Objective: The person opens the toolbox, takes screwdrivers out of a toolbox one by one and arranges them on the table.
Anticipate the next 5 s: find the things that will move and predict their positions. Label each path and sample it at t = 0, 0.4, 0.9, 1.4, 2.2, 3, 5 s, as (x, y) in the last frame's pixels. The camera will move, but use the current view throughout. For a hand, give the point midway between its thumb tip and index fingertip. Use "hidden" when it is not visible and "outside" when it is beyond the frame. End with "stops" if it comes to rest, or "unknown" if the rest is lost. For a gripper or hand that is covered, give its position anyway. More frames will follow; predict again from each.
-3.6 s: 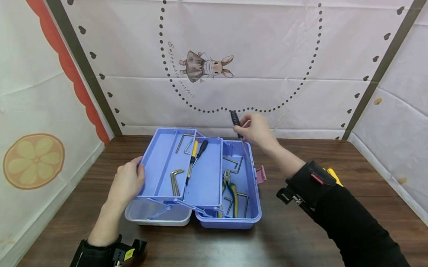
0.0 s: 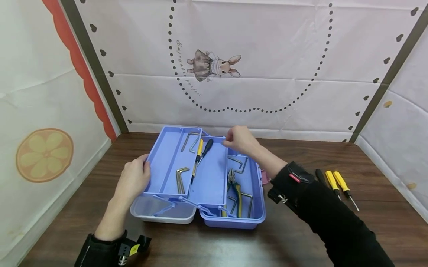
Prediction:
short black screwdriver: (205, 151) (205, 151) (204, 152) (205, 152) (217, 151) (241, 136) (314, 182)
right hand: (217, 144) (204, 144) (200, 143) (200, 143) (204, 145) (230, 135) (303, 176)

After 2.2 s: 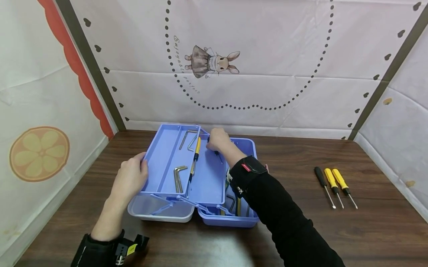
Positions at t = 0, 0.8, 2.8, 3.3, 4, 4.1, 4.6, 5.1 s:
short black screwdriver: (215, 150) (239, 135) (313, 181) stops
right hand: (202, 143) (228, 133) (302, 175) (283, 159) (217, 149) (208, 151) (195, 153) (192, 147)

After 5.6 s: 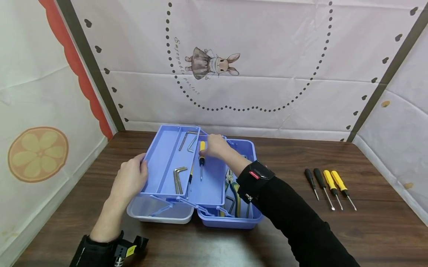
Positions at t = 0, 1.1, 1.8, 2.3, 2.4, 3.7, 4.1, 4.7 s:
yellow-handled screwdriver: (202, 158) (220, 150) (286, 156) (301, 175) (301, 177) (305, 183) stops
right hand: (195, 153) (210, 149) (276, 155) (290, 170) (291, 172) (294, 173) (274, 157) (228, 161)

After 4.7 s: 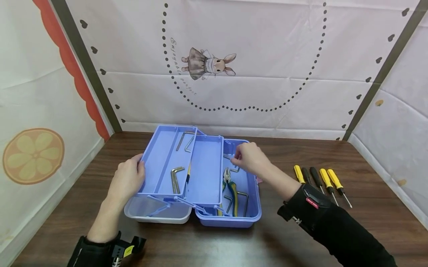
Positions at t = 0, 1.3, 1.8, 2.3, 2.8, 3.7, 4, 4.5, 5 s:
yellow-handled screwdriver: (188, 177) (188, 177) (201, 167) (202, 165) (206, 161) (275, 154) (284, 164) (290, 176) (290, 178)
right hand: (225, 160) (182, 170) (191, 169) (191, 165) (196, 160) (265, 154) (274, 165) (281, 174) (281, 175)

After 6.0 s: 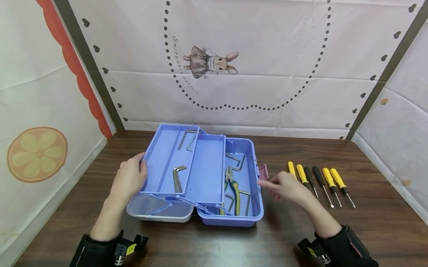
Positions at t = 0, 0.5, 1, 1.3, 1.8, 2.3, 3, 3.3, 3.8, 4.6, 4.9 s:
yellow-handled screwdriver: hidden hidden hidden (219, 171) (219, 171) (219, 171) (219, 171) (219, 171) (218, 172) (212, 165) (211, 153)
left hand: (138, 157) (137, 157) (139, 153) (143, 147) (139, 154) (137, 157) (136, 160) stops
right hand: (254, 186) (245, 190) (246, 190) (248, 190) (247, 191) (246, 191) (221, 166) (211, 162) (206, 161) (203, 160) (203, 150)

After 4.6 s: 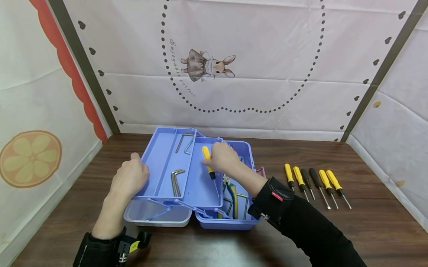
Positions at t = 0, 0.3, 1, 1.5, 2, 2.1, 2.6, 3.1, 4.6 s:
yellow-handled screwdriver: (210, 168) (209, 156) (265, 148) (276, 169) (280, 178) stops
left hand: (133, 164) (133, 164) (133, 164) (133, 164) (133, 164) (133, 164) (133, 164) (133, 164) (130, 192)
right hand: (200, 163) (201, 153) (254, 144) (266, 163) (268, 169) (268, 170) (268, 170) (270, 170) (242, 196)

